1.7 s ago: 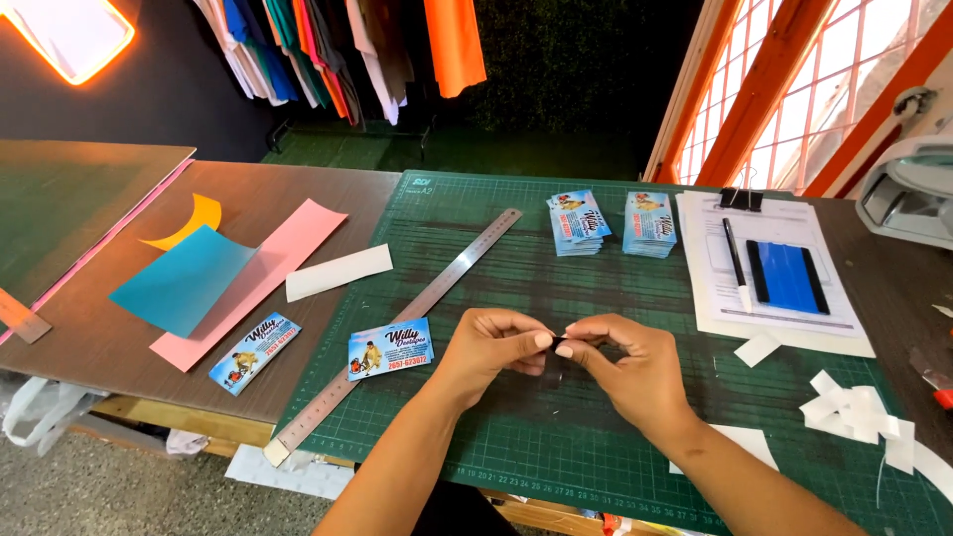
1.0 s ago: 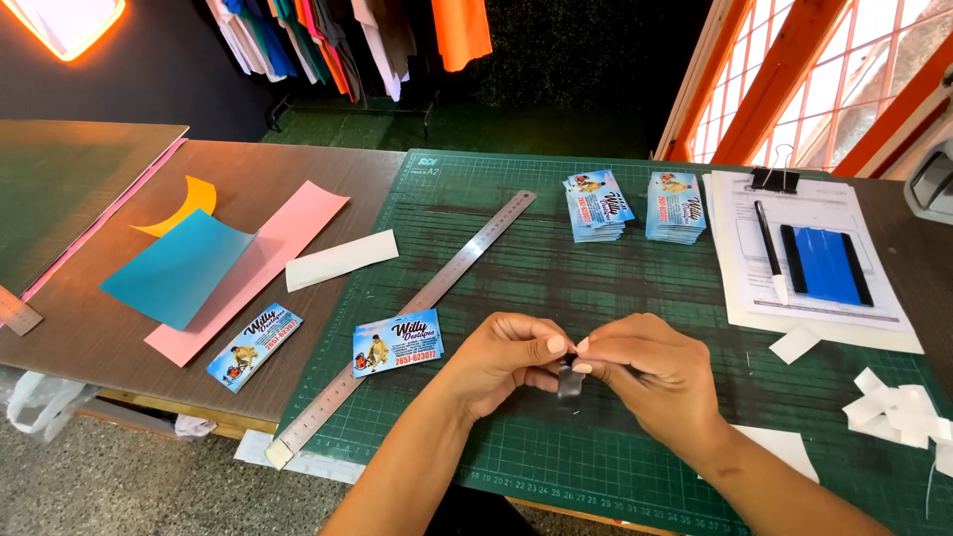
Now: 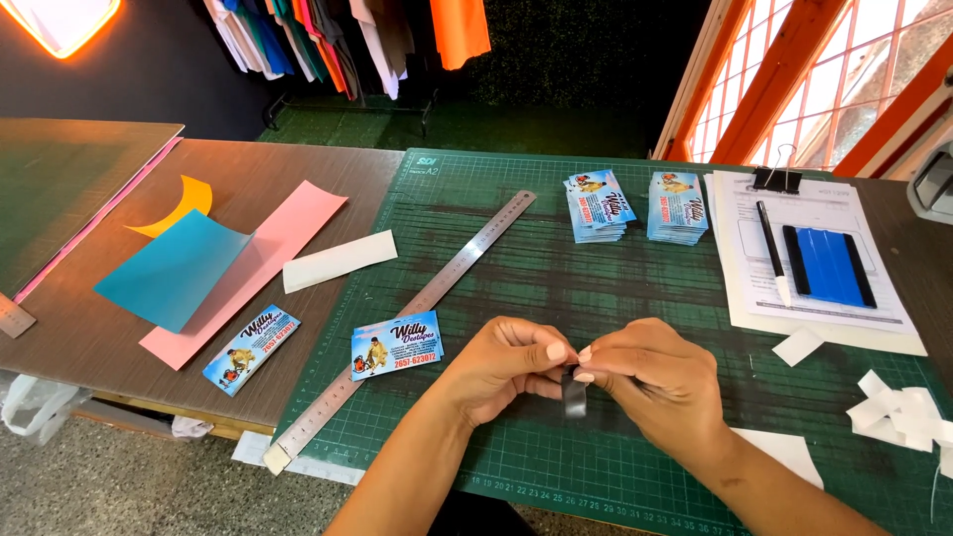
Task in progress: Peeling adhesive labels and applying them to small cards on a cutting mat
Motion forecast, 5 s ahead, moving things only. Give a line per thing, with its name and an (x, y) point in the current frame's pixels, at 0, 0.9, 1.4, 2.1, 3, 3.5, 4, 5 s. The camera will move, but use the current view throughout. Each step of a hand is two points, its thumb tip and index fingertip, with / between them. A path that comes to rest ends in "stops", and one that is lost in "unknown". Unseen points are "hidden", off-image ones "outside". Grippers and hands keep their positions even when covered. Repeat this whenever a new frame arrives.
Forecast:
black adhesive strip: (575, 392) (576, 391) (571, 372) (577, 398) (615, 262) hidden hidden (560, 272)
blue printed card with white back: (396, 345) (396, 345) (396, 345) (396, 345) (396, 345) (394, 343) (393, 341) (517, 435)
left hand: (566, 348)/(573, 359) (564, 344)/(576, 354) (568, 356)/(572, 359) (568, 353)/(577, 356) (527, 297)/(532, 301) (459, 368)/(461, 317) (382, 374)/(392, 321) (452, 462)/(471, 446)
right hand: (582, 370)/(584, 373) (582, 368)/(582, 369) (588, 362)/(578, 362) (593, 364)/(577, 370) (618, 356)/(633, 284) (848, 354)/(855, 349) unknown

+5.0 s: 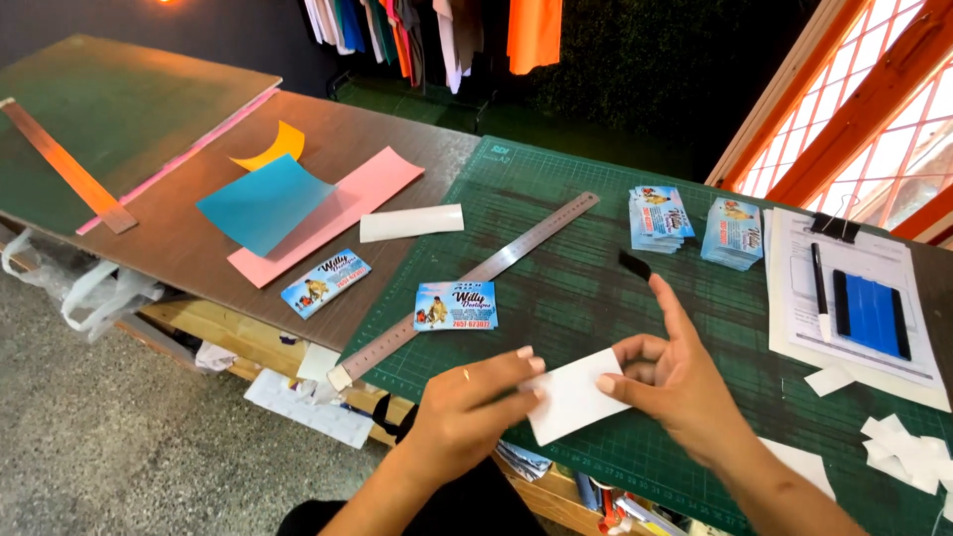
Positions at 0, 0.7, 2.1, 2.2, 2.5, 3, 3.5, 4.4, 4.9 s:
black adhesive strip: (634, 265) (588, 420) (583, 422) (583, 422) (592, 408) (585, 431) hidden hidden hidden
blue printed card with white back: (576, 396) (585, 417) (581, 415) (581, 417) (589, 406) (597, 421) (623, 428) (680, 201) (670, 219)
blue printed card with white back: hidden hidden hidden hidden hidden hidden (576, 439) (599, 418) (639, 442)
left hand: (523, 402)/(542, 392) (550, 489)/(566, 464) (560, 473)/(576, 454) (562, 473)/(578, 453) (557, 472)/(576, 452) (541, 467)/(565, 446) (530, 467)/(551, 442) (577, 474)/(587, 455) (603, 505)/(588, 444)
right hand: (602, 381)/(653, 279) (599, 398)/(600, 401) (596, 406)/(598, 410) (597, 403)/(603, 404) (574, 522)/(572, 415) (579, 495)/(587, 416) (628, 481)/(607, 459) (688, 208)/(708, 207) (750, 446)/(738, 382)

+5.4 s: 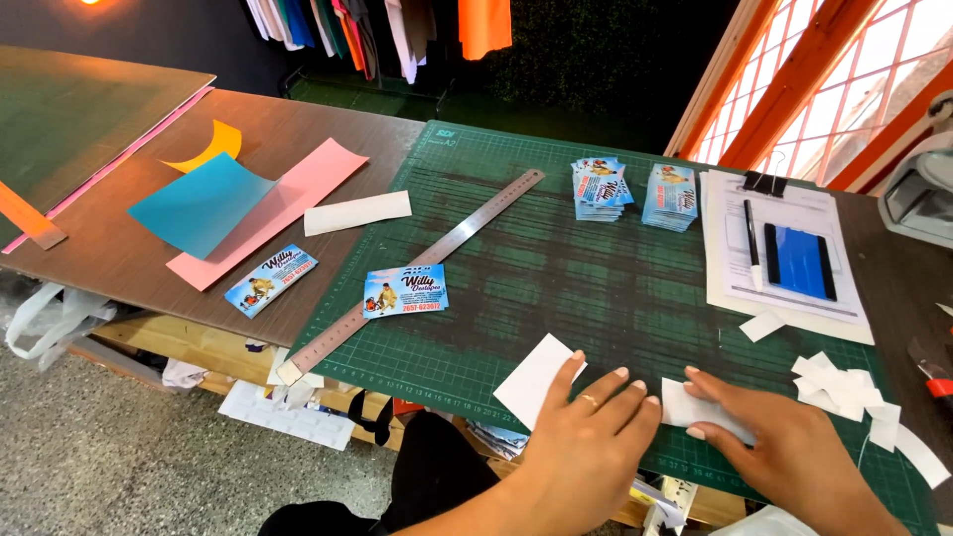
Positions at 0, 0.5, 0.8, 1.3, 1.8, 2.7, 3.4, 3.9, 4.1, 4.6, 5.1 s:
white sheet of adhesive strips: (707, 412) (707, 416) (701, 454) (702, 450) hidden hidden hidden (750, 465) stops
black adhesive strip: hidden hidden (625, 366) (618, 381) (612, 407) (602, 416) (597, 407) (593, 388) stops
left hand: (636, 430)/(652, 405) (669, 405)/(694, 410) (624, 346)/(632, 348) (593, 376)/(601, 366) (593, 397)/(610, 393) (586, 402)/(612, 398) (582, 395)/(607, 392) (582, 376)/(603, 376) (581, 373)/(602, 371) (584, 375)/(610, 374) (582, 377)/(611, 374)
right hand: (698, 433)/(692, 370) (708, 426)/(704, 416) (715, 466)/(695, 438) (665, 435)/(673, 404) (615, 420)/(615, 412) (601, 436)/(607, 422) (608, 428)/(604, 412) (603, 405)/(599, 389) (603, 398)/(598, 384) stops

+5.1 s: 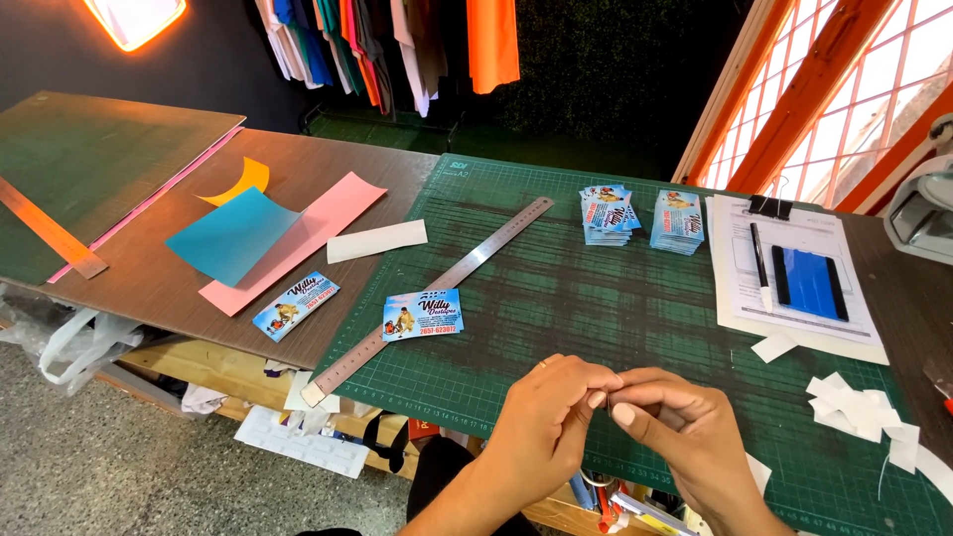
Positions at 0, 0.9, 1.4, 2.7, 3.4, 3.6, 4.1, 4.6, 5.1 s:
left hand: (593, 392)/(621, 388) (589, 397)/(622, 391) (594, 400)/(624, 402) (592, 415)/(586, 400) (595, 417)/(595, 407) (591, 415)/(594, 405) (591, 413)/(596, 407) (590, 413)/(596, 406) (588, 421)/(602, 420)

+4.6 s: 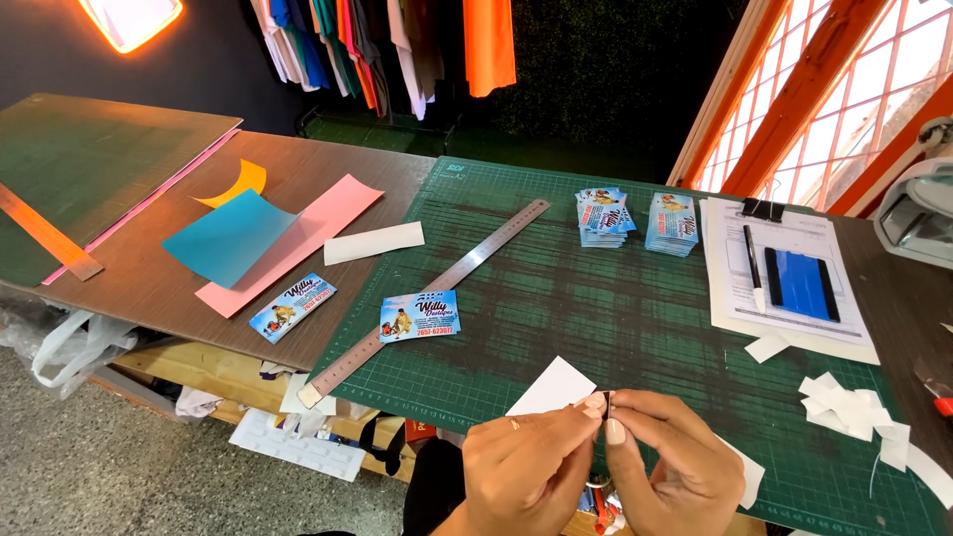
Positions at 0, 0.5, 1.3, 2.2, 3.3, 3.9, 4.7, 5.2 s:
black adhesive strip: (606, 405) (606, 406) (532, 354) (567, 388) (547, 402) stops
left hand: (588, 413)/(594, 406) (587, 422)/(600, 420) (509, 341)/(498, 333) (535, 398)/(544, 397) (528, 457)/(539, 436) (535, 467)/(536, 442) (536, 473)/(534, 447) (536, 475)/(532, 449)
right hand: (611, 420)/(605, 411) (613, 423)/(605, 415) (744, 394)/(746, 386) (572, 383)/(569, 383) (562, 389)/(564, 390) (561, 392)/(562, 393) stops

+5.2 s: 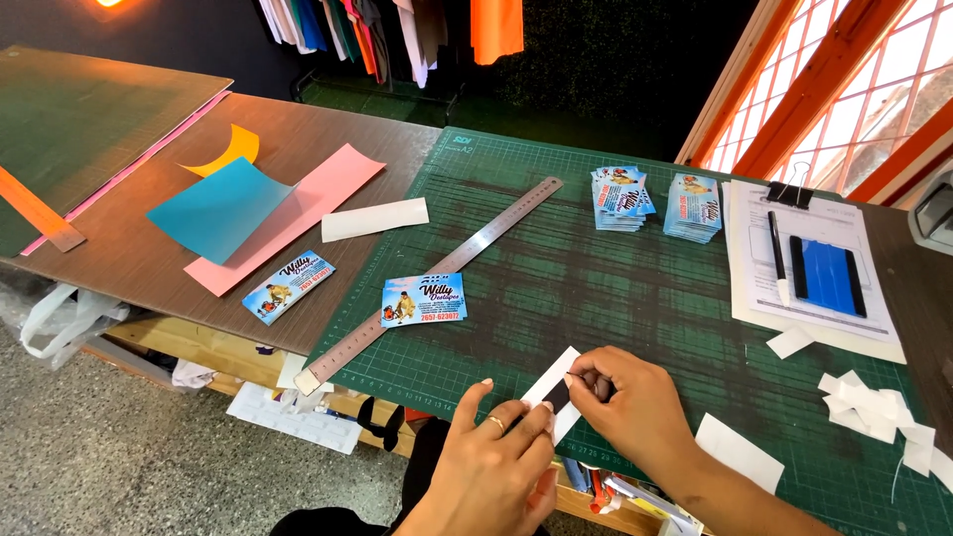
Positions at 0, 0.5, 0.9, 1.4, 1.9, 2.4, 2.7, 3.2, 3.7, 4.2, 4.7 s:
blue printed card with white back: (557, 396) (559, 397) (565, 392) (562, 396) (559, 403) (571, 353) (562, 368) (643, 162) (627, 189) stops
blue printed card with white back: (423, 299) (423, 299) (423, 299) (423, 299) (423, 299) (423, 299) (423, 299) (431, 295) (453, 282) (559, 367) (560, 361)
white sheet of adhesive strips: (740, 453) (740, 453) (740, 453) (740, 453) (740, 453) (740, 453) (740, 453) (740, 453) (740, 453) (740, 453) (761, 499)
left hand: (549, 471)/(545, 444) (550, 473)/(549, 432) (553, 471)/(547, 439) (556, 474)/(546, 443) (551, 463)/(549, 473) (533, 370)/(509, 319) (529, 365)/(537, 338) (429, 321)/(440, 309) (449, 289)/(442, 286) (540, 385)/(545, 381) (693, 521)/outside
right hand: (571, 383)/(570, 386) (596, 378)/(593, 346) (556, 502)/(559, 389) (568, 485)/(611, 356) (574, 462)/(564, 432) (604, 365)/(613, 343) (572, 365)/(549, 339) (640, 175)/(654, 143) (546, 227)/(547, 183) (589, 352)/(585, 305) outside/(745, 473)

